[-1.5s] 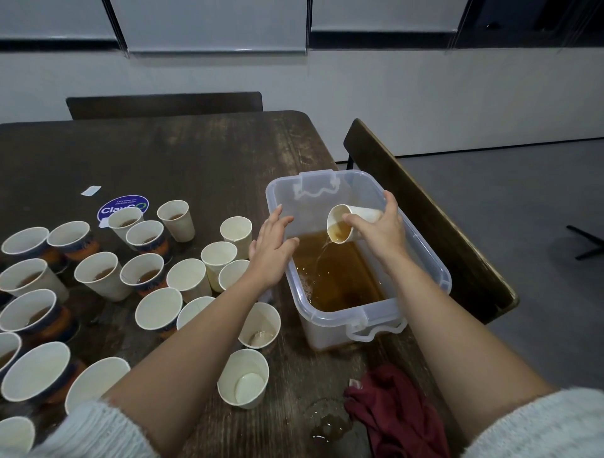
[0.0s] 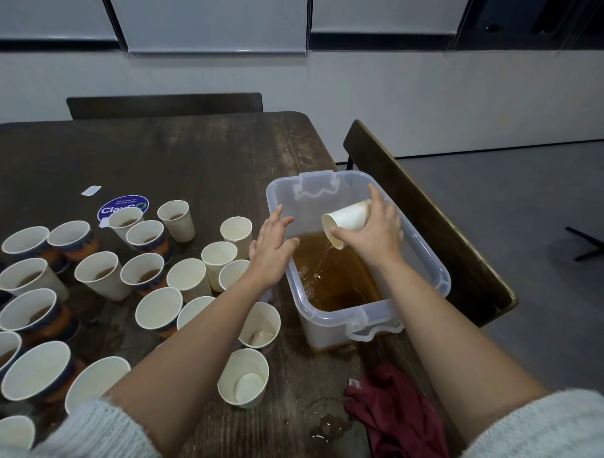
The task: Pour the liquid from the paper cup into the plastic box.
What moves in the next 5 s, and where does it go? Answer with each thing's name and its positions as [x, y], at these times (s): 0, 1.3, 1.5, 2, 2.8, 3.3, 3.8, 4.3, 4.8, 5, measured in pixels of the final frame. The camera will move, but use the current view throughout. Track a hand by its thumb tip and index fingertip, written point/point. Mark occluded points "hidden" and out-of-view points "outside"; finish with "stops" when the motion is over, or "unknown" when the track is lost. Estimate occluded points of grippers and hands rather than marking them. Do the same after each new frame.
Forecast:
white paper cup: [346, 222] [149, 198] [90, 256] [96, 299] [113, 312] [105, 317] stops
blue and orange patterned paper cup: [144, 275] [144, 275] [144, 275] [144, 275] [142, 275] [111, 236] [147, 204] [247, 199] [323, 195] [333, 200]
left hand: [297, 235]/[297, 215] [176, 219]/[136, 158] [115, 278]/[83, 219] [105, 314]/[93, 265] [125, 327]/[113, 276] [129, 265]/[102, 221] [182, 225]/[146, 191] [272, 222]/[244, 190] [314, 225]/[295, 196] [291, 226]/[291, 205]
right hand: [328, 224]/[371, 182] [157, 196]/[159, 194] [97, 249]/[84, 252] [141, 250]/[145, 251] [173, 258]/[166, 266] [146, 216]/[145, 225] [176, 187]/[177, 202] [258, 183]/[255, 211] [332, 183]/[335, 190] [340, 187]/[345, 192]

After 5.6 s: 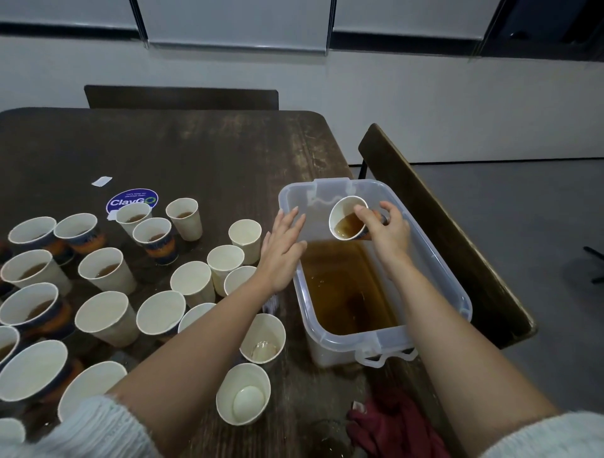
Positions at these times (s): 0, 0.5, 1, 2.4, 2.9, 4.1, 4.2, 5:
blue and orange patterned paper cup: [351, 219] [352, 224] [353, 225] [355, 222] [354, 220] [348, 219] [340, 216] [116, 184]
left hand: [302, 238]/[304, 212] [302, 237]/[304, 212] [302, 237]/[304, 212] [301, 239]/[305, 213] [301, 239]/[305, 213] [302, 239]/[304, 211] [305, 238]/[303, 210] [132, 206]/[108, 163]
right hand: [357, 207]/[379, 199] [350, 212]/[382, 195] [348, 211]/[382, 194] [343, 214]/[382, 189] [341, 216]/[382, 188] [346, 212]/[372, 198] [346, 206]/[360, 201] [152, 159]/[146, 176]

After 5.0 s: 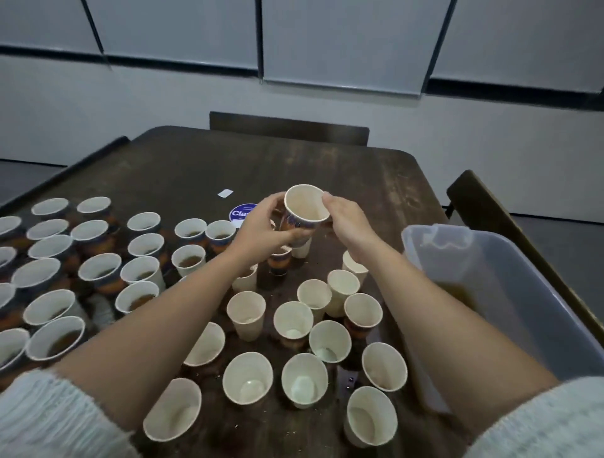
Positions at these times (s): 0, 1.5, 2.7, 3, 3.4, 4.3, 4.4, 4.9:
blue and orange patterned paper cup: [305, 211] [286, 283] stops
blue and orange patterned paper cup: [278, 260] [280, 249] [351, 209] [421, 228] [470, 248] [475, 277] stops
left hand: [309, 229]/[293, 192] [277, 259]/[270, 232] [367, 229]/[342, 192] [440, 250]/[412, 207] [487, 278]/[465, 228] [433, 271]/[418, 242] stops
right hand: [326, 193]/[313, 205] [292, 245]/[291, 254] [374, 203]/[371, 220] [449, 221]/[423, 242] [492, 246]/[475, 251] [483, 268]/[513, 257] [484, 269]/[515, 256] [481, 269]/[519, 255]

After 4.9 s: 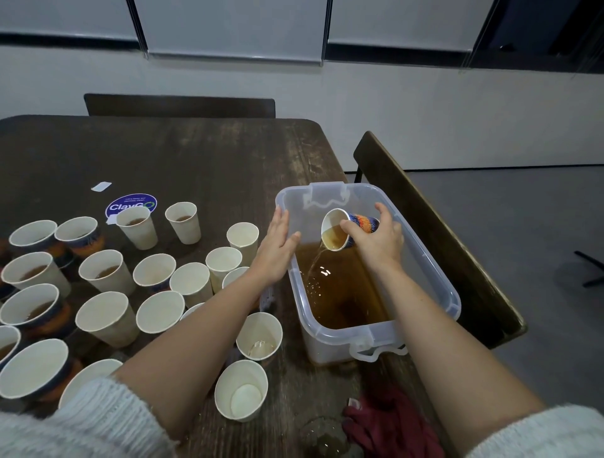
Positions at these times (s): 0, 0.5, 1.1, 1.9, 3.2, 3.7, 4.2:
blue and orange patterned paper cup: [346, 229] [348, 228] [350, 228] [351, 226] [218, 167] [172, 207] [183, 248]
left hand: [298, 229]/[285, 204] [298, 229]/[285, 204] [298, 229]/[285, 204] [296, 228]/[285, 204] [239, 194]/[212, 152] [164, 217]/[156, 181] [165, 229]/[169, 212]
right hand: [342, 219]/[377, 199] [342, 220]/[378, 198] [341, 221]/[379, 197] [339, 225]/[378, 196] [245, 157]/[247, 181] [191, 190]/[192, 207] [187, 219]/[201, 237]

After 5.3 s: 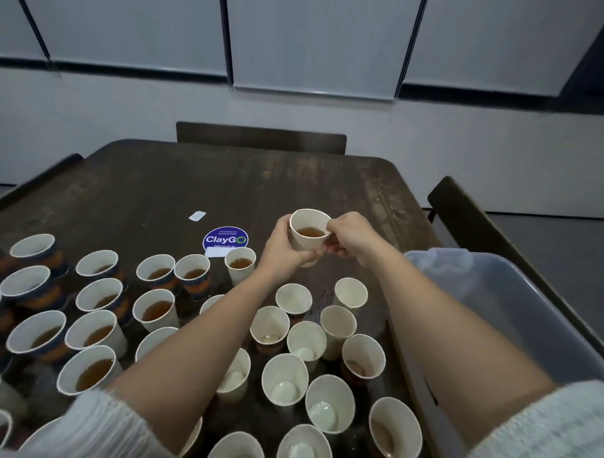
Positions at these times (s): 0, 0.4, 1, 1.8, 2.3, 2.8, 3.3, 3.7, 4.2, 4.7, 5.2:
white paper cup: [310, 233] [365, 250] [480, 296] [476, 308] [476, 313] [482, 316] [486, 317] [489, 318] [492, 318] [493, 317] [497, 317]
left hand: [322, 252]/[300, 217] [386, 269]/[367, 228] [517, 328]/[493, 273] [443, 319]/[427, 286] [443, 317]/[427, 285] [440, 317]/[426, 285] [440, 317]/[426, 285] [440, 317]/[425, 285] [450, 322]/[425, 286] [444, 318]/[424, 286] [441, 316]/[425, 285]
right hand: [334, 231]/[327, 239] [399, 244]/[401, 263] [520, 293]/[499, 289] [501, 305]/[505, 290] [500, 307]/[511, 286] [499, 308]/[515, 285] [498, 309]/[526, 281] [495, 310]/[529, 280] [491, 310]/[528, 277] [487, 313]/[526, 277] [485, 314]/[522, 277]

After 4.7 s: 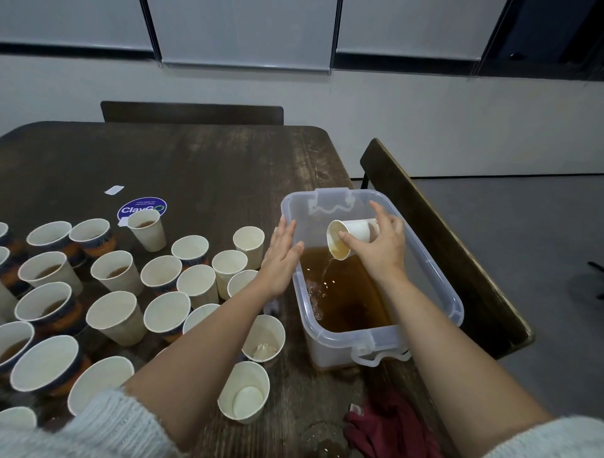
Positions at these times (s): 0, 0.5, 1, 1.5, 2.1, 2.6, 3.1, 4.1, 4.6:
white paper cup: [350, 236] [350, 234] [344, 234] [294, 214] [22, 348] outside outside outside outside
blue and orange patterned paper cup: hidden hidden hidden outside outside outside outside [40, 432] [58, 332]
left hand: [302, 239]/[293, 216] [301, 238]/[293, 216] [301, 238]/[293, 215] [290, 240]/[269, 204] [128, 357]/[124, 287] [92, 427]/[121, 354] [66, 455]/[112, 365] outside outside
right hand: [340, 231]/[373, 198] [337, 231]/[368, 197] [330, 237]/[354, 200] [309, 203]/[322, 193] [143, 291]/[133, 308] [149, 400]/[148, 402] [150, 400]/[144, 399] outside outside

